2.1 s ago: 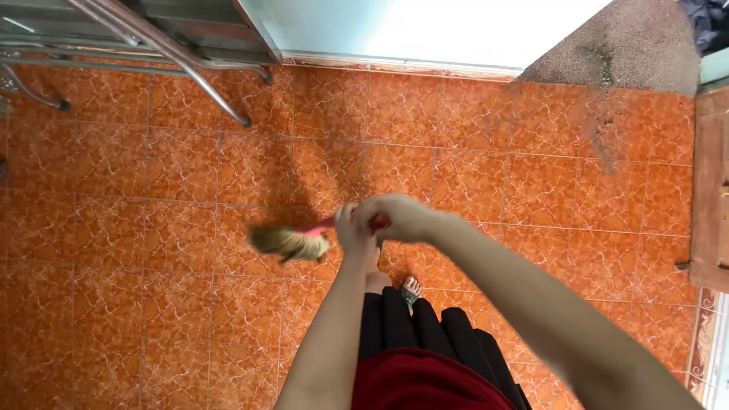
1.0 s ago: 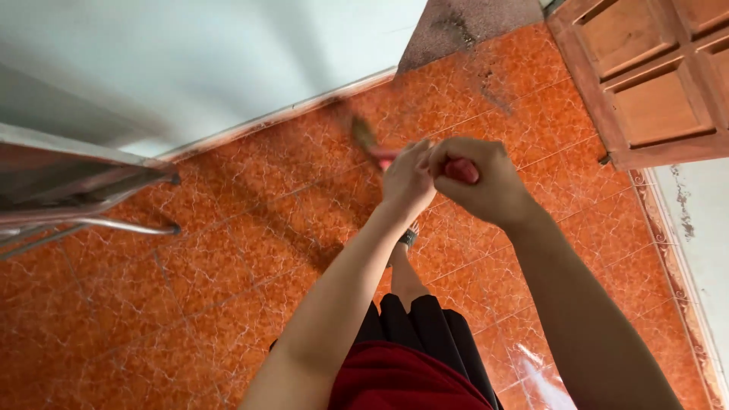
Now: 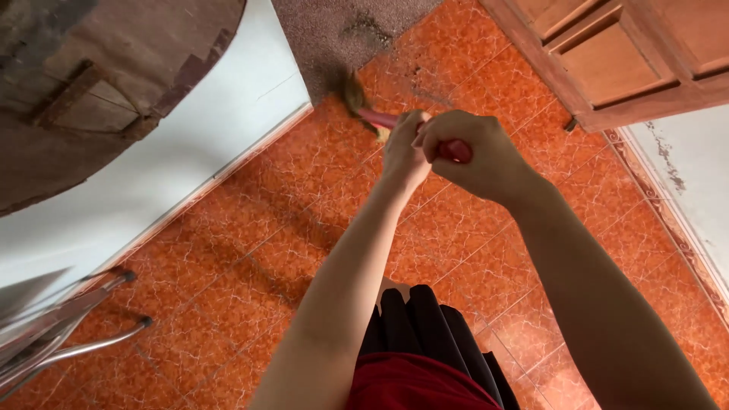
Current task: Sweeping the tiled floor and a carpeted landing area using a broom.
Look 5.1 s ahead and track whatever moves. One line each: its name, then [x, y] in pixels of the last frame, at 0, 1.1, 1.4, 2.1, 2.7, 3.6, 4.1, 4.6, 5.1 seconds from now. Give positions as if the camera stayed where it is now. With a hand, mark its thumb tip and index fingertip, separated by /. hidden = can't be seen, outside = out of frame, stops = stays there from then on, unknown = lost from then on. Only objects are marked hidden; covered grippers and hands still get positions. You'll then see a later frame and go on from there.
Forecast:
straw broom with red handle: [377, 118] [128, 309] [218, 253] outside outside outside outside outside [152, 355]
left hand: [432, 132]/[431, 130] [197, 263]/[197, 271] [276, 215]/[276, 219] outside outside outside outside outside [241, 331]/[237, 320]
right hand: [435, 163]/[431, 147] [179, 324]/[162, 317] [239, 304]/[232, 291] outside outside outside outside outside outside

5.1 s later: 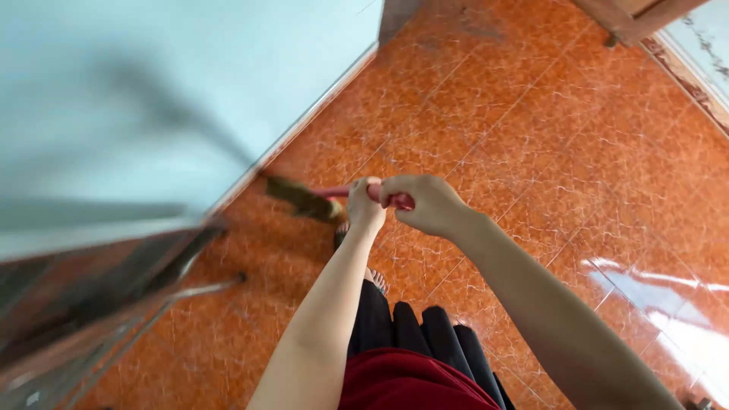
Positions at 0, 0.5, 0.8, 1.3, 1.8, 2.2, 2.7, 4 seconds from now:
straw broom with red handle: [329, 194] [463, 1] [525, 68] [526, 207] [498, 7] outside outside outside
left hand: [386, 192]/[379, 185] [468, 62]/[469, 51] [567, 129]/[564, 120] [517, 226]/[513, 236] [475, 64]/[481, 56] [484, 11]/[486, 7] [702, 41]/[696, 37] outside
right hand: [398, 211]/[386, 204] [472, 58]/[467, 41] [595, 58]/[608, 76] [519, 206]/[520, 206] [500, 35]/[503, 25] outside outside outside

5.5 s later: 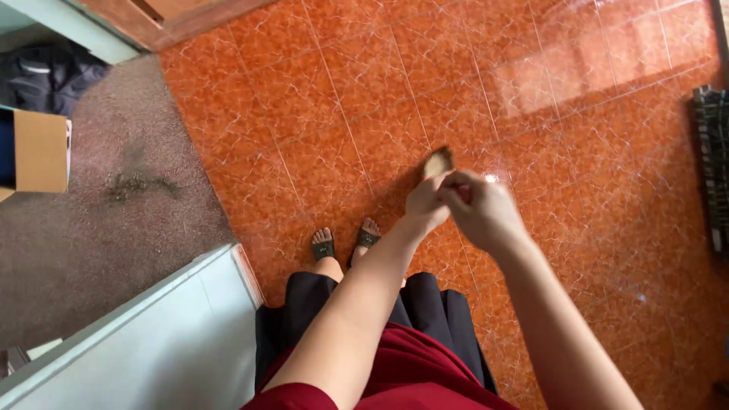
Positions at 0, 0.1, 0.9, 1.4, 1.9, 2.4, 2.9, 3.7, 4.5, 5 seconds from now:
straw broom with red handle: [435, 169] [414, 182] [340, 74] outside outside outside outside outside outside outside
left hand: [467, 190]/[464, 182] [440, 205]/[437, 200] [403, 100]/[393, 85] outside outside/[241, 0] outside outside outside outside outside
right hand: [444, 193]/[444, 184] [427, 209]/[428, 201] [397, 110]/[385, 93] outside outside outside outside outside outside outside

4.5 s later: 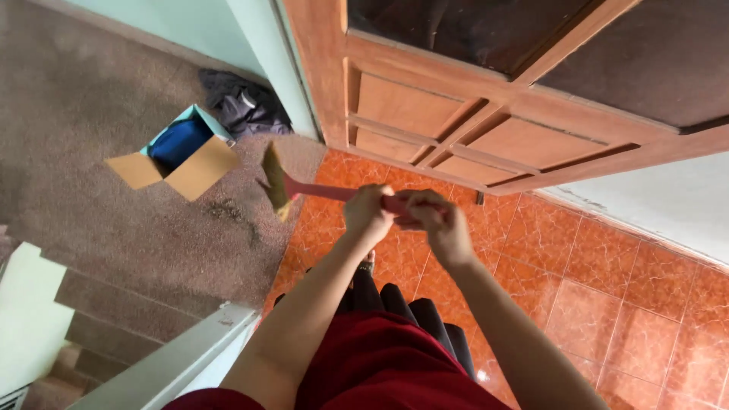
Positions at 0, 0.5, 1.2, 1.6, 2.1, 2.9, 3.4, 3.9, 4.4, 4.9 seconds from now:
straw broom with red handle: [316, 190] [314, 196] [314, 186] [317, 194] [329, 185] [336, 178] [342, 182] [454, 235] outside outside
left hand: [393, 207]/[390, 207] [391, 208]/[387, 207] [399, 194]/[399, 193] [391, 209]/[387, 206] [388, 202]/[388, 198] [401, 203]/[413, 205] [414, 200]/[414, 201] [510, 244]/[507, 242] outside outside
right hand: [413, 213]/[403, 209] [404, 217]/[394, 214] [427, 203]/[417, 201] [406, 219]/[398, 216] [404, 213]/[397, 211] [445, 202]/[433, 196] [443, 212]/[435, 209] [576, 251]/[563, 243] outside outside

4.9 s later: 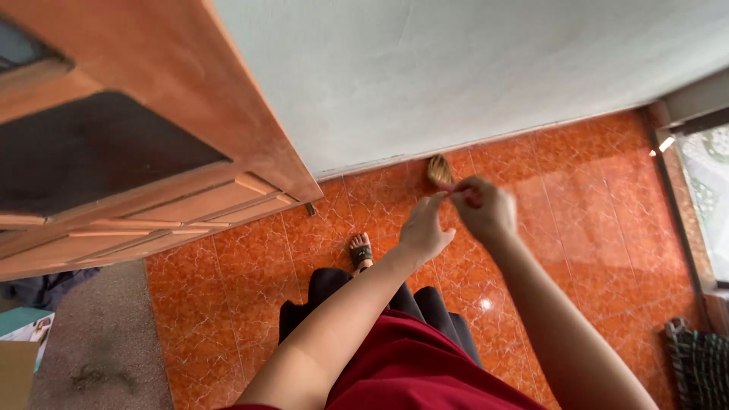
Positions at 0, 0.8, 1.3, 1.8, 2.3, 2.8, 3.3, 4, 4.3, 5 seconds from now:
straw broom with red handle: [448, 187] [418, 140] [451, 101] [410, 86] [286, 132] [217, 189] [286, 143] [276, 155] [333, 145] [415, 146]
wooden door with glass panes: [131, 159] [131, 159] [131, 159] [152, 249] [120, 307] [128, 295] [140, 273] [123, 266] [137, 243] [126, 202]
left hand: [453, 233]/[446, 195] [459, 138]/[453, 134] [336, 142]/[326, 126] [307, 185]/[300, 184] [320, 209]/[309, 211] [335, 195]/[320, 187] [321, 203]/[307, 195] [326, 200]/[317, 201] [308, 193]/[300, 193] [356, 179]/[339, 159]
right hand: [454, 196]/[460, 189] [477, 140]/[462, 136] [478, 90]/[465, 86] [427, 82]/[417, 83] [298, 128]/[279, 123] [241, 183]/[234, 182] [278, 136]/[277, 137] [291, 145]/[290, 146] [354, 133]/[350, 134] [428, 117]/[419, 120]

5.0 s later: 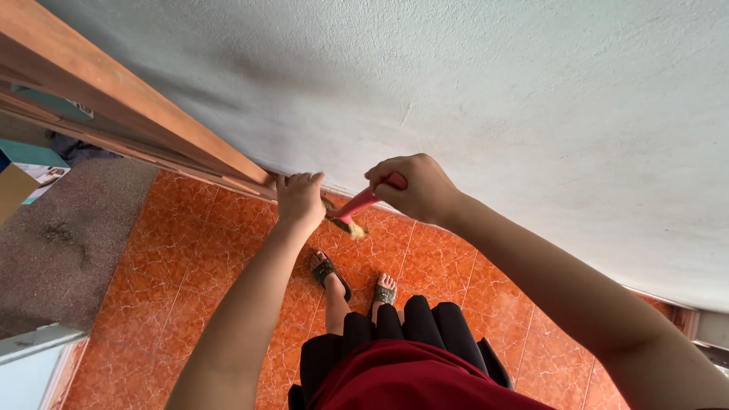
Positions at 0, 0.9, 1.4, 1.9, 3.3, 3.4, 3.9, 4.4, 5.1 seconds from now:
straw broom with red handle: [354, 206] [338, 218] [331, 222] [295, 244] [318, 264] [322, 264] [333, 262] [345, 230] [341, 222]
wooden door with glass panes: [120, 114] [171, 141] [171, 141] [171, 141] [141, 112] [147, 112] [144, 110] [100, 101] [120, 103]
left hand: [321, 202]/[318, 177] [398, 209]/[398, 209] [381, 226]/[383, 224] [346, 233]/[343, 221] [273, 114]/[196, 87] [271, 117]/[194, 91] [269, 115]/[185, 95] stops
right hand: [379, 189]/[373, 187] [392, 238]/[381, 231] [366, 247]/[362, 242] [323, 252]/[320, 246] [342, 246]/[345, 246] [345, 251]/[349, 250] [351, 245]/[355, 240] [341, 194]/[346, 192] [334, 189]/[338, 189]

